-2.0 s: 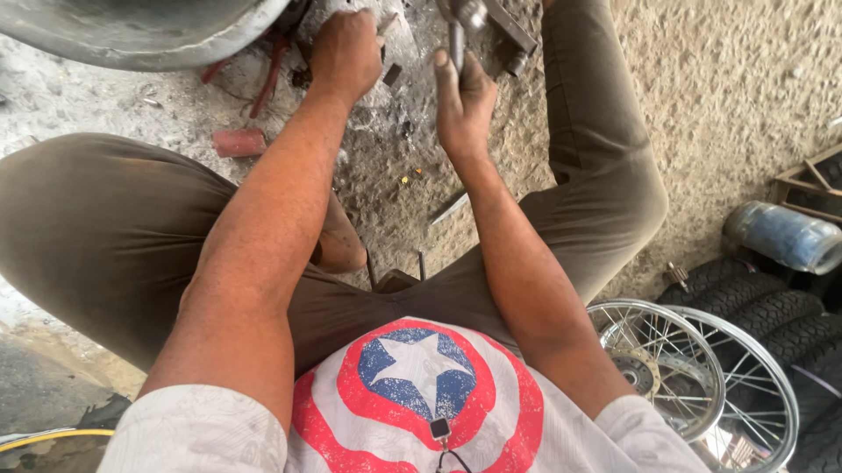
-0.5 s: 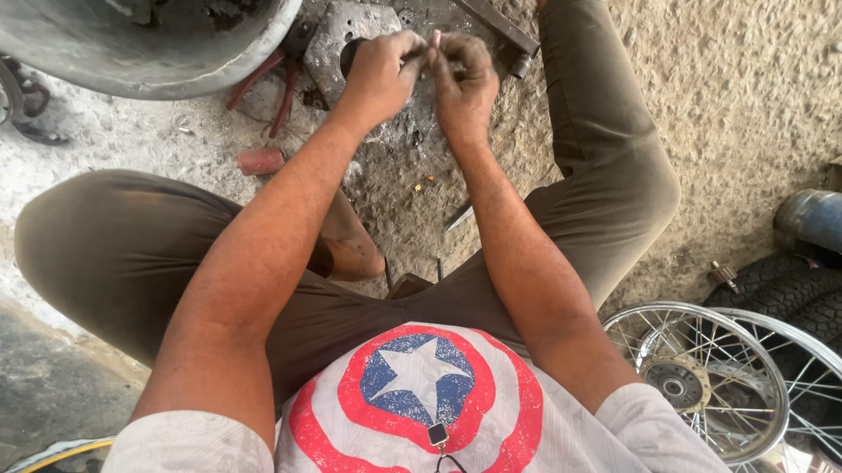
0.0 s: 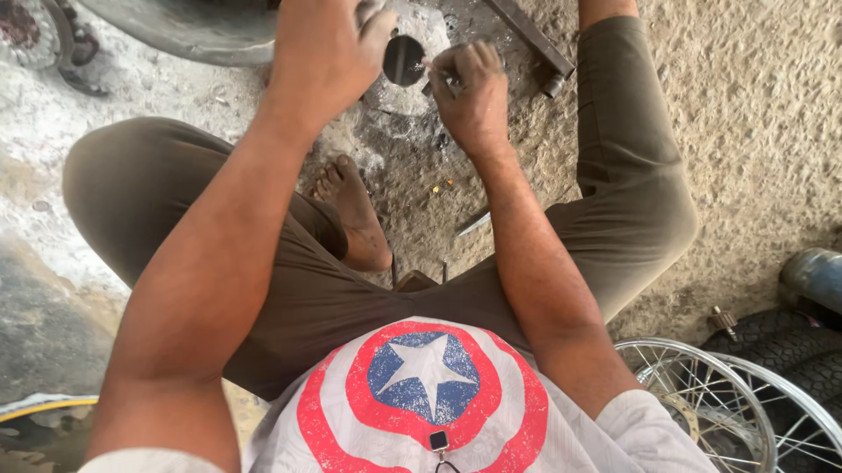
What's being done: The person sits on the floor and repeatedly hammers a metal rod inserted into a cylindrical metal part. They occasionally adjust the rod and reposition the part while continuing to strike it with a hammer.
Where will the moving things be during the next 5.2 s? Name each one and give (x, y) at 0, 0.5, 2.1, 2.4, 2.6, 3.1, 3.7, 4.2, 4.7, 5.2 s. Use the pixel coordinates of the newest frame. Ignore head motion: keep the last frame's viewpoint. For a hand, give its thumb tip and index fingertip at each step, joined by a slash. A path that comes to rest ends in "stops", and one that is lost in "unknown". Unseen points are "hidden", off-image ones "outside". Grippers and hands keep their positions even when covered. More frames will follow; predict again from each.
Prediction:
left hand: (403, 8)/(377, 15) (425, 20)/(407, 13) (440, 16)/(415, 8) (428, 17)/(409, 2) (431, 19)/(414, 11) unknown
right hand: (434, 62)/(444, 68) (423, 69)/(427, 71) (431, 75)/(435, 75) (426, 75)/(429, 80) (430, 79)/(430, 80) (429, 80)/(426, 79) (450, 58)/(453, 59) (428, 73)/(429, 76) (441, 91)/(459, 67) (529, 93)/(529, 99)

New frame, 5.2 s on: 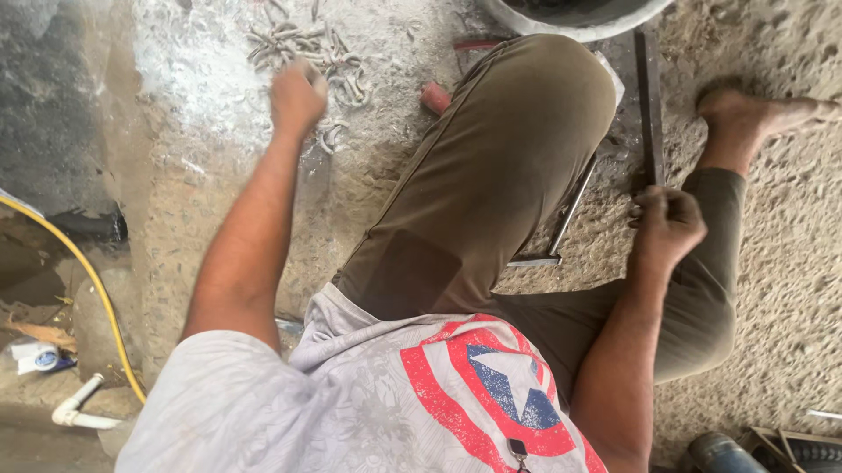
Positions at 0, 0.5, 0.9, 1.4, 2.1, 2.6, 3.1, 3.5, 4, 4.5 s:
red cylindrical part: (435, 99) (435, 99) (435, 99) (435, 99) (435, 99) (435, 99) (435, 99) (435, 99) (437, 116) (447, 86)
left hand: (321, 76)/(317, 78) (294, 99)/(294, 91) (326, 140)/(319, 126) (296, 104)/(293, 100) (256, 149)/(255, 139) (265, 129)/(255, 124) (322, 109)/(320, 103) (413, 100)/(413, 92) (438, 102)/(436, 94) (434, 92)/(432, 83)
right hand: (657, 190)/(655, 194) (627, 190)/(623, 191) (618, 186)/(617, 190) (616, 186)/(614, 188) (614, 190)/(612, 193) (613, 195)/(610, 196) (616, 193)/(616, 193) (611, 183)/(614, 194) (603, 188)/(604, 191) (606, 184)/(606, 186)

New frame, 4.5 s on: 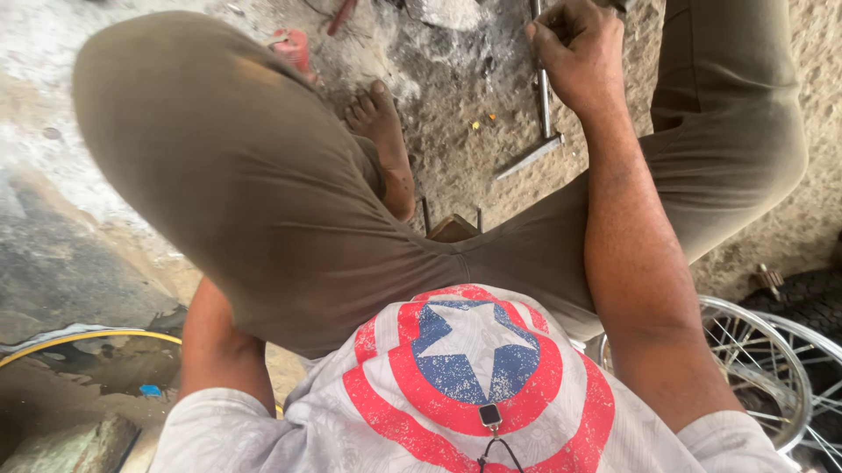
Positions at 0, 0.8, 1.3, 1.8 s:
red cylindrical part: (292, 50) outside outside outside
left hand: (282, 68)/(276, 58) outside outside outside
right hand: (542, 27)/(544, 30) (539, 7)/(551, 6) (532, 4)/outside (516, 10)/(527, 16)

